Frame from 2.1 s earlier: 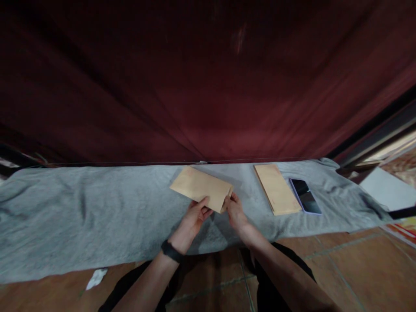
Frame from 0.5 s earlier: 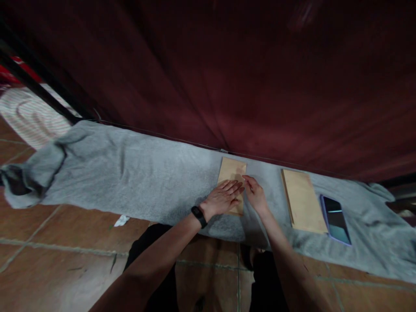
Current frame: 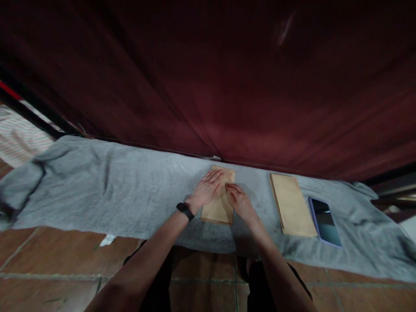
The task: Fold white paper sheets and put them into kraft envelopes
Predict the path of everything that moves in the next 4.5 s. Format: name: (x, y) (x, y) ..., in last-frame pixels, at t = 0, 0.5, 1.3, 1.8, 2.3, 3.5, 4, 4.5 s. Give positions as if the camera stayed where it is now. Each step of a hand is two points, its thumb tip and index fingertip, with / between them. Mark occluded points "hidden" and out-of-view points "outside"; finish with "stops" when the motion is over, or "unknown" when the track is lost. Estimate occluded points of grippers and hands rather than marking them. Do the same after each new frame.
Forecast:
left hand: (221, 185)/(225, 176) (227, 182)/(232, 174) (228, 201)/(234, 190) (227, 213)/(234, 201) (227, 225)/(234, 211) (226, 236)/(233, 221) (223, 244)/(233, 227) (220, 250)/(232, 228)
right hand: (231, 195)/(224, 189) (232, 196)/(224, 191) (239, 195)/(233, 196) (238, 194)/(232, 196) (237, 193)/(231, 193) (213, 192)/(211, 181) (215, 188)/(213, 178) (211, 200)/(207, 190)

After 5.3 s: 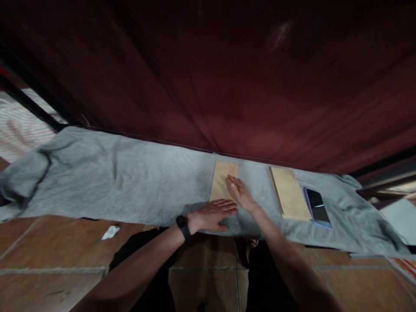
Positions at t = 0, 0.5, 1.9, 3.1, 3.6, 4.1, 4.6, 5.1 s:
left hand: (228, 232)/(238, 212) (229, 232)/(238, 214) (225, 183)/(228, 174) (224, 205)/(228, 196) (223, 204)/(225, 202) (221, 203)/(224, 201) (223, 199)/(225, 198) (221, 198)/(225, 195)
right hand: (232, 185)/(226, 178) (229, 204)/(220, 197) (231, 203)/(225, 202) (230, 207)/(228, 208) (231, 206)/(228, 206) (232, 205)/(229, 206) (234, 200)/(231, 202) (234, 200)/(232, 200)

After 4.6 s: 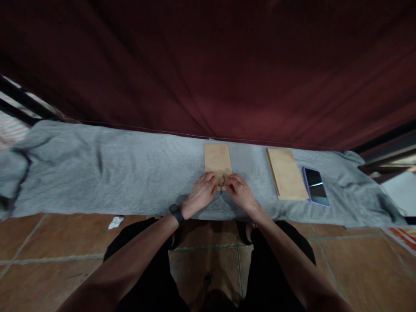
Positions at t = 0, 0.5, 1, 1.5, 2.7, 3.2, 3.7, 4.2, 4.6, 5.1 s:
left hand: (216, 186)/(218, 184) (214, 185)/(218, 181) (213, 188)/(219, 179) (217, 193)/(221, 189) (209, 204)/(211, 190) (224, 156)/(224, 147) (227, 168)/(231, 160) (222, 195)/(225, 180) (214, 202)/(213, 185) unknown
right hand: (227, 186)/(225, 188) (228, 186)/(225, 186) (212, 205)/(214, 189) (219, 202)/(217, 190) (213, 198)/(211, 183) (224, 201)/(223, 184) (223, 201)/(222, 185) (224, 200)/(223, 185) (224, 199)/(222, 185) (228, 198)/(229, 184)

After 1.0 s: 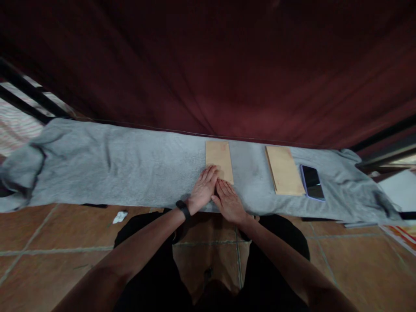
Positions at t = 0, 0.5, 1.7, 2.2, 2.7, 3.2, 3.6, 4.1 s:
left hand: (213, 183)/(220, 174) (218, 188)/(221, 183) (210, 197)/(212, 185) (224, 153)/(225, 145) (227, 164)/(231, 157) (223, 189)/(225, 175) (214, 195)/(214, 180) unknown
right hand: (213, 198)/(215, 184) (220, 196)/(218, 185) (213, 192)/(212, 178) (224, 194)/(223, 179) (223, 194)/(222, 179) (224, 194)/(223, 180) (224, 192)/(222, 179) (228, 192)/(229, 179)

